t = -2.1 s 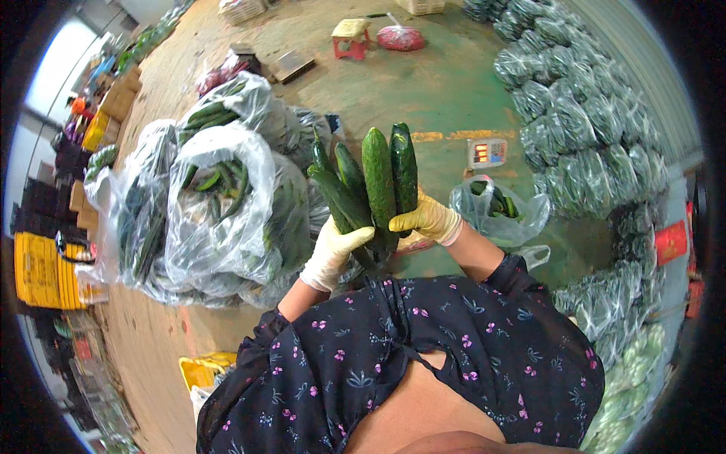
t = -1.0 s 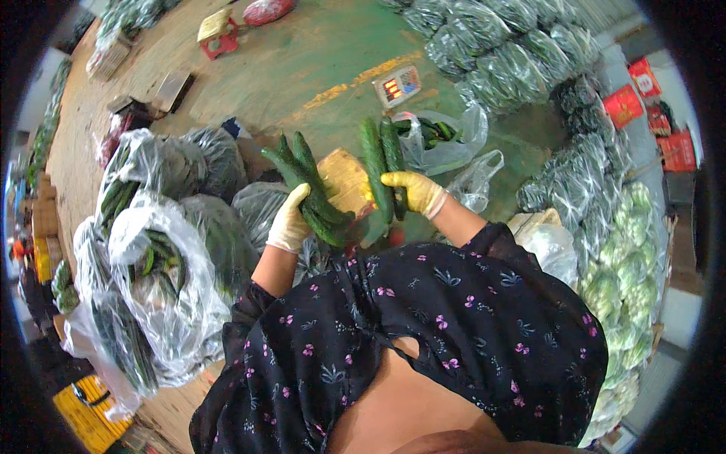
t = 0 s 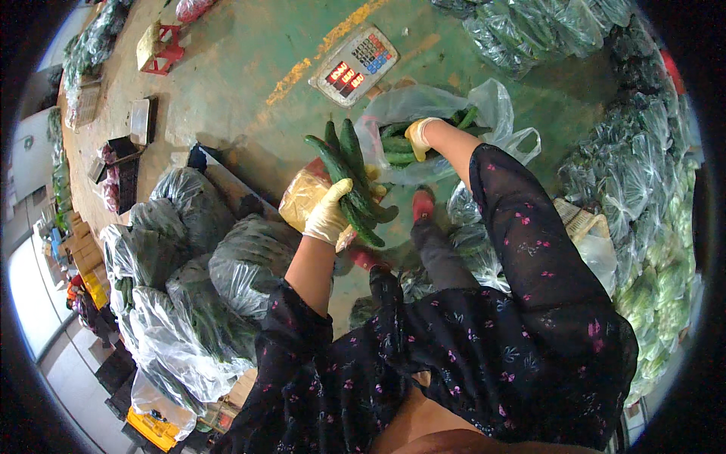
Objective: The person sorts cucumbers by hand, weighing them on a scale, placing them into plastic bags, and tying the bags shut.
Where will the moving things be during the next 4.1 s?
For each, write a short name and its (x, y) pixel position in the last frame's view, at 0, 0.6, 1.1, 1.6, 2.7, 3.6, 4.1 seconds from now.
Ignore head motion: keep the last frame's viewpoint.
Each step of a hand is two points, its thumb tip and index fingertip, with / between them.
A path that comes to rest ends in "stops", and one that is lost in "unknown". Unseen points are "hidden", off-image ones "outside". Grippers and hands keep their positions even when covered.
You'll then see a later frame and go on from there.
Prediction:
bunch of dark green cucumbers: (352, 182) (378, 157) (469, 146) (407, 128) (397, 131) hidden hidden
cucumber with a yellowish tip: hidden hidden hidden hidden hidden (420, 160) (292, 307)
left hand: (348, 181)/(368, 166) (397, 182)/(394, 164) (377, 169)/(378, 174) (365, 163)/(372, 151) (368, 166)/(363, 142) (356, 177)/(342, 161) (252, 308)/(270, 281)
right hand: (424, 158)/(415, 141) (391, 217)/(391, 163) (494, 184)/(493, 143) (422, 139)/(402, 115) (448, 119)/(451, 117) (437, 187)/(445, 196) (334, 306)/(332, 338)

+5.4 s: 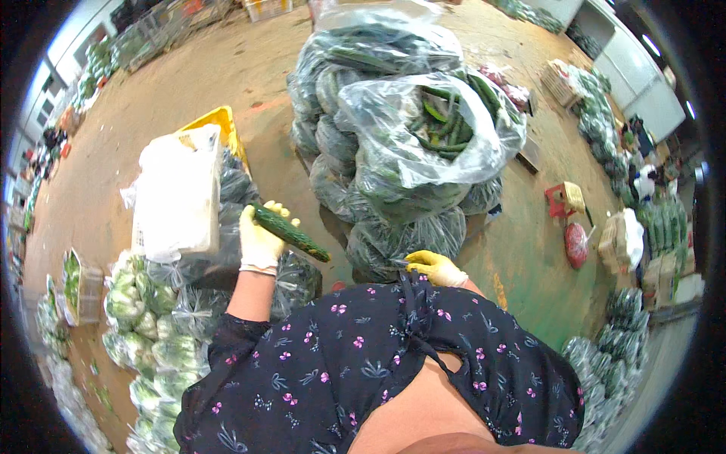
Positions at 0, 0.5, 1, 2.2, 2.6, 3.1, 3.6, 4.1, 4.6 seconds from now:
cucumber with a yellowish tip: (289, 233) (190, 264) (178, 339) (231, 255) (225, 235) (225, 189) (236, 160) (227, 152) (239, 132)
large clear plastic sack of cucumbers: (422, 127) (422, 127) (422, 127) (422, 127) (425, 128) (445, 121) (418, 103) (430, 100) (444, 120)
left hand: (252, 204)/(270, 204) (163, 252)/(171, 247) (152, 332)/(156, 327) (213, 234)/(217, 232) (213, 216)/(214, 214) (218, 170)/(220, 169) (234, 142)/(235, 141) (226, 140)/(228, 140) (245, 128)/(244, 124)
right hand: (411, 268)/(408, 260) (411, 231)/(410, 226) (407, 173)/(404, 165) (416, 173)/(418, 156) (388, 141)/(395, 126) (456, 114)/(455, 114) (407, 121)/(409, 117) (368, 107)/(372, 109) (408, 103)/(419, 114)

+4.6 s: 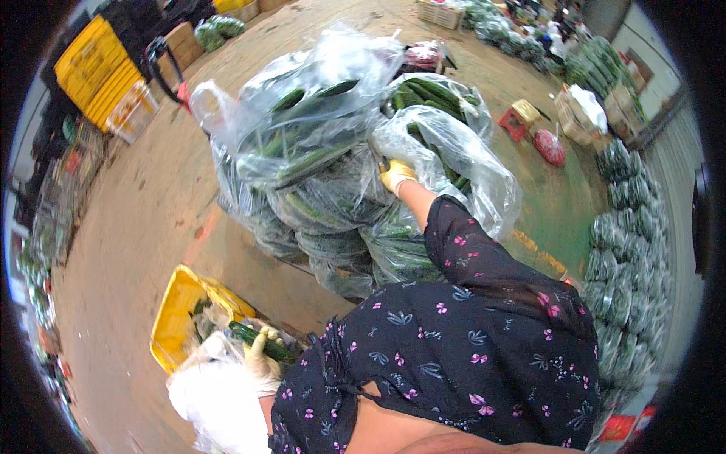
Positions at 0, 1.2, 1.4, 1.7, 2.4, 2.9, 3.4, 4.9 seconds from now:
cucumber with a yellowish tip: (261, 342) (313, 313) (349, 267) (400, 224) (428, 215) (401, 237) (318, 334) (344, 278)
large clear plastic sack of cucumbers: (451, 165) (451, 165) (451, 165) (451, 165) (451, 165) (451, 165) (451, 165) (435, 184)
knife with a wooden handle: (380, 159) (443, 166) (396, 203) (456, 204) (454, 214) (461, 198) (370, 185) (376, 170)
left hand: (264, 335)/(253, 327) (321, 302)/(308, 289) (366, 258)/(355, 251) (421, 225)/(410, 221) (444, 222)/(433, 217) (420, 230)/(407, 219) (286, 335)/(290, 326) (338, 265)/(347, 252)
right hand: (381, 164)/(393, 164) (453, 186)/(451, 181) (417, 223)/(406, 222) (473, 226)/(463, 214) (470, 226)/(464, 221) (473, 209)/(459, 210) (369, 188)/(368, 193) (476, 169)/(474, 172)

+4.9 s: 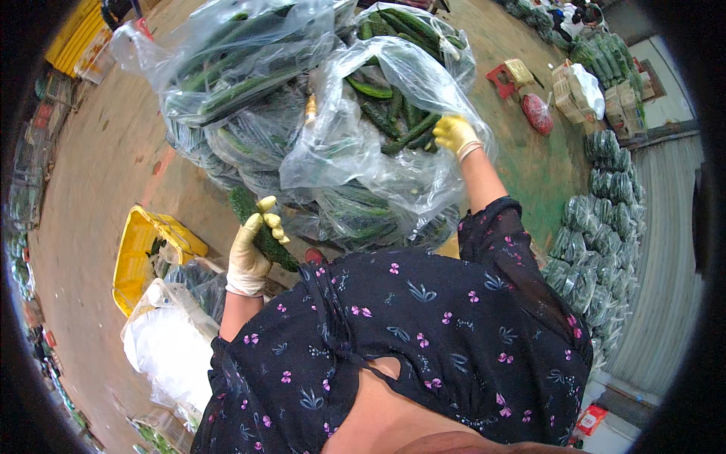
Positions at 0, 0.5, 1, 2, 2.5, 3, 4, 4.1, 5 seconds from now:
cucumber with a yellowish tip: (263, 230) (318, 207) (312, 232) (323, 195) (319, 226) (317, 250) (306, 240) (319, 227) (311, 251)
large clear plastic sack of cucumbers: (386, 125) (414, 110) (414, 110) (414, 110) (414, 110) (393, 108) (390, 113) stops
bunch of curved cucumbers: (411, 132) (397, 137) (401, 137) (333, 178) (311, 200) (302, 222) (287, 213) (300, 202) (291, 209)
left hand: (255, 216)/(270, 200) (313, 190)/(326, 177) (308, 220)/(317, 204) (312, 174)/(330, 158) (284, 197)/(298, 172) (271, 224)/(289, 194) (250, 226)/(277, 185) (262, 208)/(292, 165) (243, 246)/(266, 179)
right hand: (441, 114)/(439, 117) (413, 126)/(406, 120) (421, 142)/(412, 133) (352, 134)/(347, 110) (355, 150)/(352, 157) (432, 31)/(430, 33) (427, 103)/(430, 80) (426, 116)/(425, 94) (390, 135)/(377, 133)

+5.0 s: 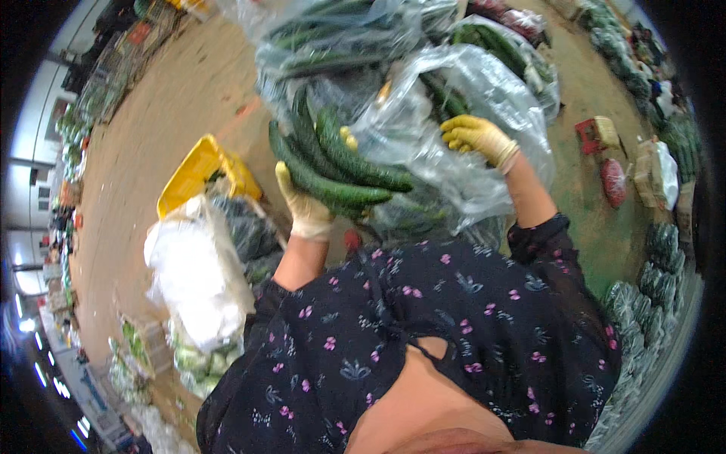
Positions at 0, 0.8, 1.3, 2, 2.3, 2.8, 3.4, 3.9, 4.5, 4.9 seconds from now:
cucumber with a yellowish tip: (331, 203) (323, 217) (318, 222) (276, 200) (278, 194) (339, 160) (362, 162) (370, 159) (358, 169) (300, 199)
knife with a wooden handle: (385, 90) (385, 90) (385, 90) (382, 93) (391, 91) (472, 165) (469, 182) (459, 170) (486, 142) (408, 88)
bunch of curved cucumbers: (329, 162) (317, 177) (321, 184) (272, 163) (276, 158) (348, 125) (368, 127) (380, 122) (366, 130) (303, 160)
left hand: (273, 171)/(317, 130) (268, 191)/(310, 143) (272, 194)/(307, 153) (239, 178)/(267, 147) (241, 168)/(269, 141) (296, 121)/(337, 104) (324, 120)/(361, 106) (331, 118)/(365, 100) (312, 126)/(349, 101) (256, 173)/(286, 138)
right hand: (449, 136)/(439, 132) (379, 207)/(381, 179) (379, 207)/(376, 184) (367, 97)/(389, 86) (394, 93)/(394, 97) (479, 190)/(470, 168) (465, 201)/(474, 178) (453, 193)/(462, 169) (475, 149)/(473, 149) (396, 99)/(405, 91)

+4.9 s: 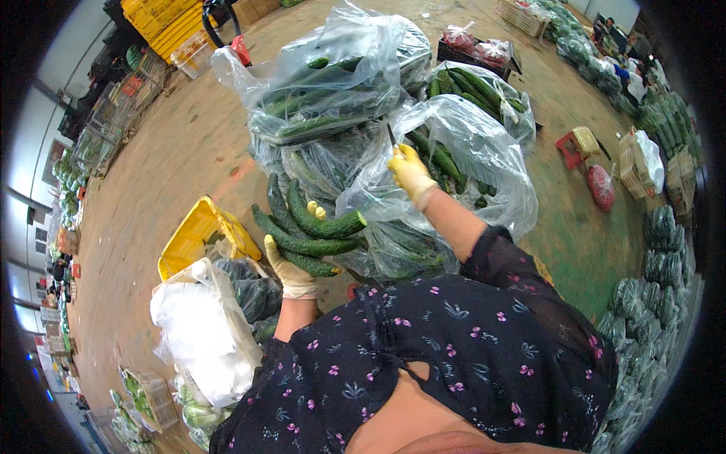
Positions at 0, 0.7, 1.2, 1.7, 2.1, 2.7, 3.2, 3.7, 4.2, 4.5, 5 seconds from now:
cucumber with a yellowish tip: (307, 263) (299, 283) (319, 285) (325, 301) (346, 291) (406, 307) (491, 339) (537, 374) hidden hidden hidden
knife with a wooden handle: (395, 145) (363, 157) (363, 157) (363, 157) (363, 157) (363, 157) hidden hidden hidden hidden hidden
bunch of curved cucumbers: (306, 227) (297, 248) (315, 249) (319, 267) (349, 255) (432, 276) (513, 320) (546, 363) (553, 380) (549, 384) (562, 385)
pair of short cucumbers: hidden (490, 176) (483, 179) (478, 178) (469, 223) (498, 310) (525, 400) (529, 365) hidden hidden hidden
left hand: (264, 242)/(288, 206) (259, 262)/(287, 233) (278, 259)/(301, 230) (285, 279)/(302, 244) (314, 253)/(341, 228) (411, 265)/(440, 249) (513, 306)/(524, 304) (557, 352)/(550, 351) (564, 374)/(549, 378) (558, 379)/(545, 382) (570, 384)/(556, 383)
right hand: (385, 158)/(392, 148) (481, 151)/(485, 151) (482, 165)/(489, 160) (475, 163)/(482, 157) (496, 231)/(463, 216) (501, 339)/(492, 309) (524, 404)/(521, 401) (526, 384)/(530, 377) (517, 404)/(518, 404) (540, 394)/(546, 401) (535, 402)/(535, 399)

